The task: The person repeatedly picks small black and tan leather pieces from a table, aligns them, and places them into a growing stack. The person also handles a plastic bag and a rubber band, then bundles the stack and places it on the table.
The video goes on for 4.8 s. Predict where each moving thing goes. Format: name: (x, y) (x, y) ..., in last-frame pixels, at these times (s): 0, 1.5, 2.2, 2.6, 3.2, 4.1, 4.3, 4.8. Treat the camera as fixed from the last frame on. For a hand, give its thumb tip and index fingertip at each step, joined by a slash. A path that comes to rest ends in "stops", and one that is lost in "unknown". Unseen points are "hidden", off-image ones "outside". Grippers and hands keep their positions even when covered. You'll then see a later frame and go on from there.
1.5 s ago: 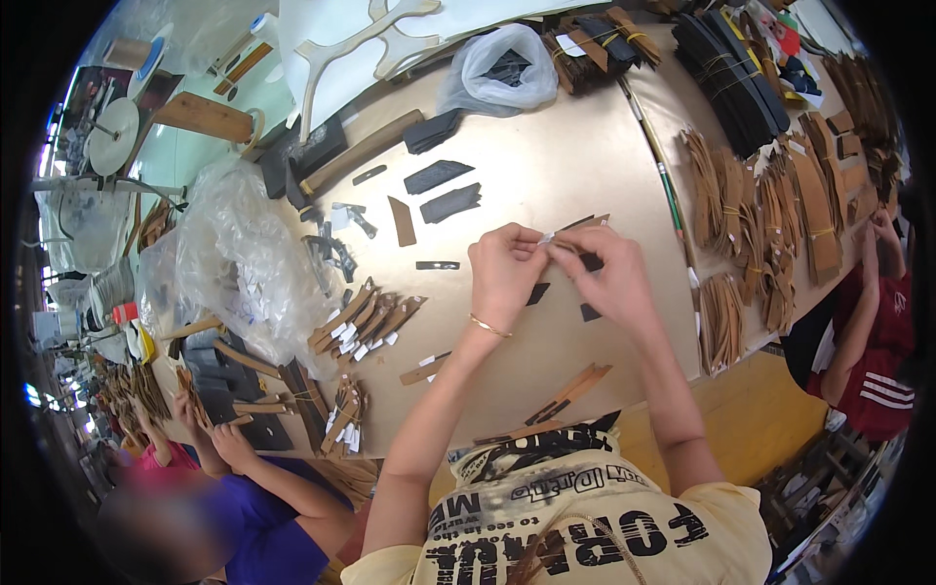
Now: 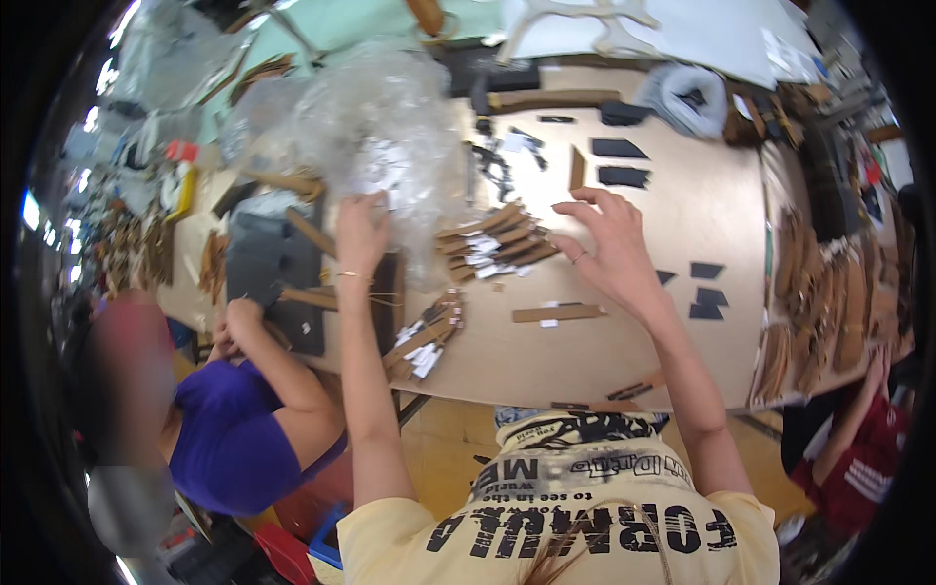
tan leather strip: (636, 389) (659, 378) (671, 343) (676, 281) stops
white paper slip: hidden (612, 342) (646, 331) (643, 273) (645, 267) stops
left hand: (377, 210)/(375, 193) (629, 340)/(623, 353) (666, 348)/(653, 345) (666, 273)/(653, 276) (664, 270)/(649, 275) stops
right hand: (561, 240)/(564, 212) (686, 381)/(694, 373) (701, 349)/(719, 294) (706, 288)/(727, 255) (703, 284)/(725, 258) (711, 280)/(736, 254) (713, 278)/(738, 255) (709, 278)/(732, 261)

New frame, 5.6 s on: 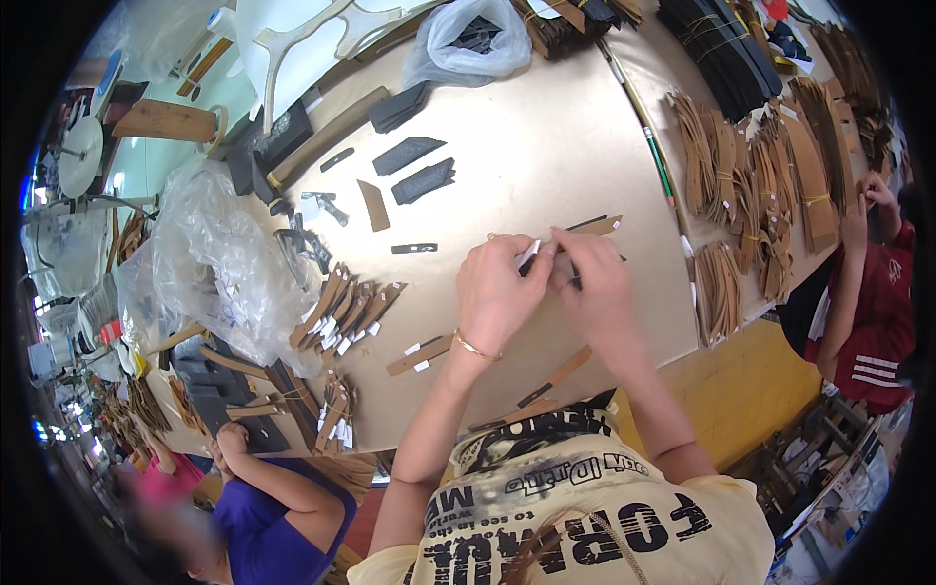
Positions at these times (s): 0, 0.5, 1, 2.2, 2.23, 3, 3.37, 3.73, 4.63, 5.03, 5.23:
tan leather strip: (567, 234) (579, 231) (569, 235) (569, 239) (570, 238) (321, 305) (312, 316) (312, 316) hidden hidden hidden
tan leather strip with white tab: (424, 354) (424, 354) (424, 354) (424, 354) (424, 354) (424, 354) (431, 348) (415, 372) (314, 317) stops
white paper slip: (528, 253) (554, 237) (549, 230) (564, 233) (566, 231) (309, 309) (298, 322) (298, 322) hidden hidden hidden
left hand: (548, 248)/(534, 266) (541, 238)/(542, 217) (544, 235)/(541, 235) (448, 305)/(439, 286) (459, 308)/(450, 289) (316, 306)/(317, 299) (293, 325)/(275, 318) (334, 370)/(322, 358) (248, 284)/(237, 279) (226, 296)/(225, 295) (225, 320)/(222, 311)
right hand: (556, 263)/(556, 231) (579, 232)/(575, 224) (579, 233)/(574, 227) (600, 220)/(606, 185) (598, 225)/(606, 191) (482, 289)/(490, 251) (474, 337)/(476, 316) (446, 358)/(451, 347) (433, 270)/(432, 248) (568, 306)/(573, 287) (569, 370)/(572, 346)

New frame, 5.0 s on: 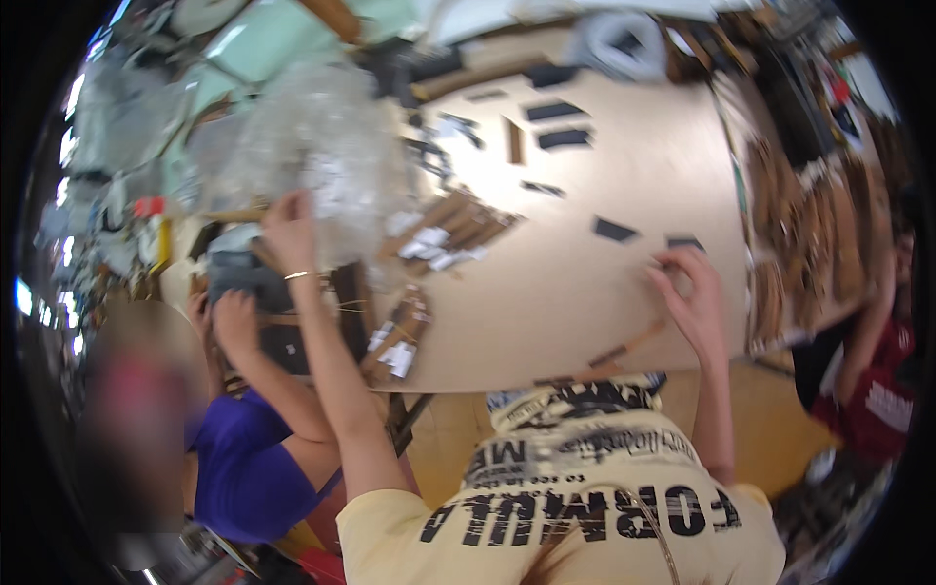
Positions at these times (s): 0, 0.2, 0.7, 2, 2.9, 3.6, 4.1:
tan leather strip: (629, 345) (623, 349) (605, 325) (668, 278) (660, 270) stops
white paper slip: hidden hidden (574, 310) (611, 288) stops
left hand: (305, 194)/(302, 195) (311, 204)/(309, 195) (576, 309)/(590, 291) (641, 282)/(634, 288) (633, 272)/(625, 280) stops
right hand: (653, 279)/(660, 264) (636, 344)/(644, 322) (633, 343)/(645, 332) (688, 276)/(707, 251) (685, 267)/(708, 251) stops

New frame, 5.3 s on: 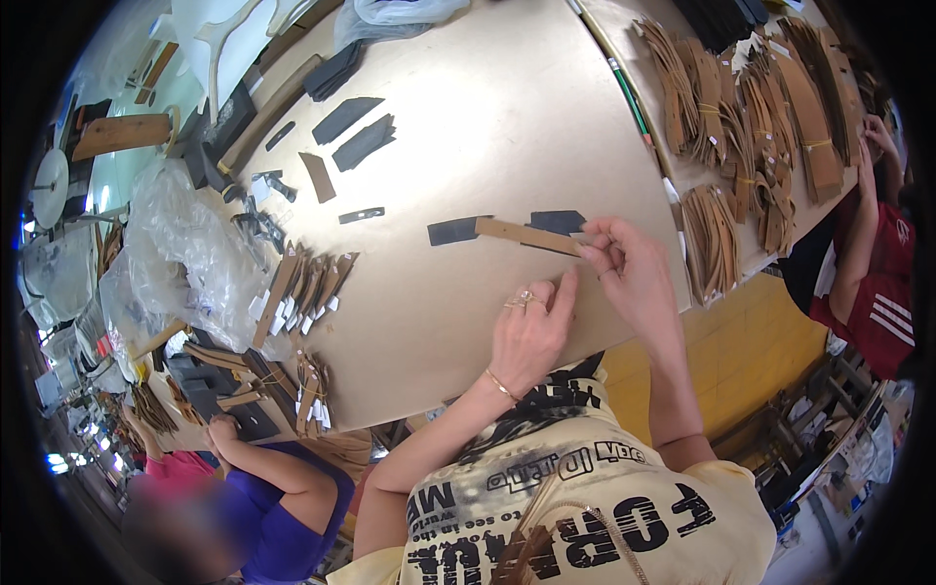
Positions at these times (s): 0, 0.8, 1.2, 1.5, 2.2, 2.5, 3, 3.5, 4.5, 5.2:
tan leather strip: (529, 237) (531, 273) (532, 273) (529, 278) (534, 273) (535, 272) (535, 271) (531, 272) (552, 249) (550, 255)
black leather piece: (550, 244) (550, 277) (549, 277) (563, 266) (554, 267) (558, 273) (558, 270) (556, 265) (554, 253) (551, 262)
white paper slip: hidden hidden hidden hidden hidden hidden hidden (486, 301) (537, 273) (538, 284)
left hand: (556, 301)/(571, 270) (548, 302)/(562, 273) (553, 304)/(561, 275) (556, 307)/(559, 280) (533, 298)/(533, 270) (534, 298)/(534, 270) (535, 298)/(534, 270) (495, 303)/(491, 258) (524, 270)/(522, 258) (530, 277)/(523, 279)
right hand: (588, 249)/(591, 232) (587, 265)/(592, 254) (588, 263)/(591, 253) (569, 305)/(568, 292) (590, 270)/(591, 257) (592, 262)/(591, 253) (593, 262)/(591, 253) (571, 294)/(558, 264) (562, 262)/(561, 256) (558, 271)/(556, 269)

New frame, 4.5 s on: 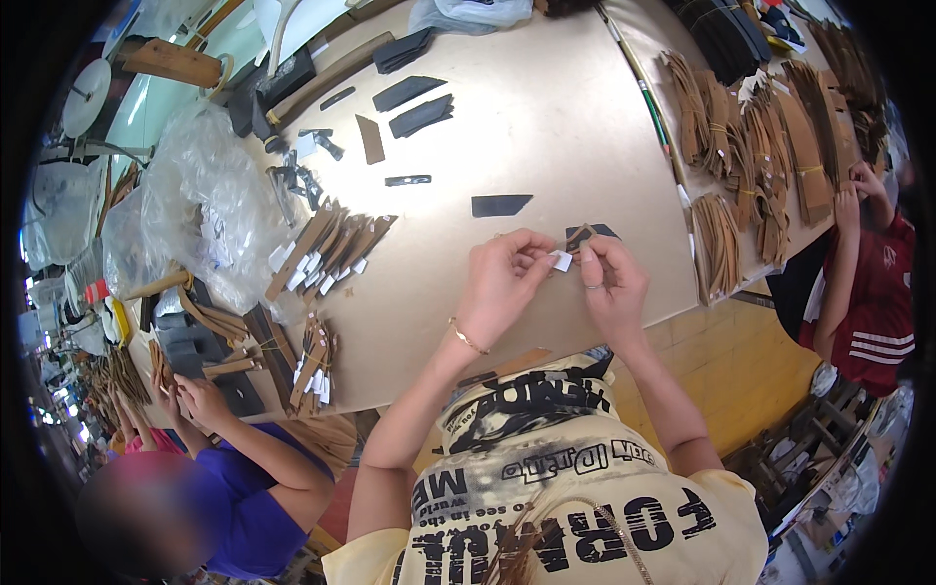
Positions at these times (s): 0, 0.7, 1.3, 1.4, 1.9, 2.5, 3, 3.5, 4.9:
tan leather strip: (576, 240) (575, 245) (573, 257) (574, 257) (579, 252) (580, 255) (579, 257) (579, 257) (304, 245)
white paper slip: (562, 260) (562, 271) (554, 286) (553, 286) (543, 285) (560, 273) (563, 273) hidden hidden
left hand: (550, 255)/(548, 247) (555, 263)/(548, 266) (549, 268)/(549, 266) (548, 266)/(549, 266) (539, 268)/(544, 258) (549, 262)/(548, 250) (550, 263)/(551, 250) (537, 280)/(548, 252) (323, 262)/(318, 255)
right hand: (585, 252)/(583, 248) (581, 260)/(578, 259) (579, 270)/(576, 265) (579, 271)/(576, 266) (585, 264)/(581, 259) (580, 271)/(579, 265) (581, 277)/(583, 264) (563, 306)/(563, 272) (529, 281)/(521, 252)

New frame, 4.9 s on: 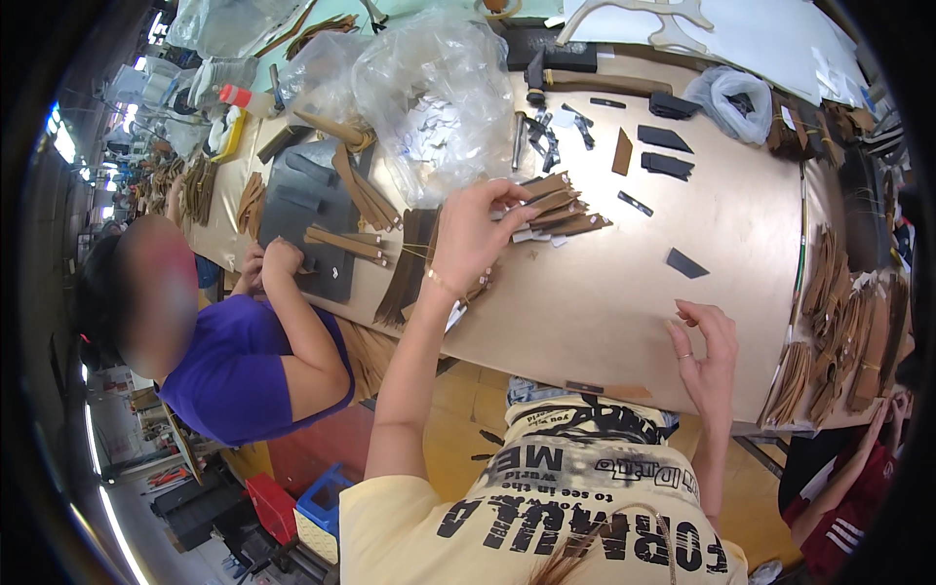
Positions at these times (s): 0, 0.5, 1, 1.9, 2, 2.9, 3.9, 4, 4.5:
tan leather strip: (608, 390) (608, 390) (608, 390) (650, 370) (655, 378) (643, 361) (655, 278) stops
white paper slip: hidden hidden (380, 161) (650, 353) (647, 357) (626, 336) (619, 241) stops
left hand: (533, 216)/(528, 207) (431, 146)/(428, 136) (370, 160)/(372, 173) (670, 388)/(657, 382) (669, 388)/(658, 379) (649, 364)/(647, 360) (650, 252)/(630, 250) stops
right hand: (675, 332)/(685, 307) (739, 326)/(745, 313) (678, 363)/(691, 350) (678, 387)/(693, 373) (680, 392)/(701, 371) (689, 355)/(703, 329) (693, 287)/(711, 280) stops

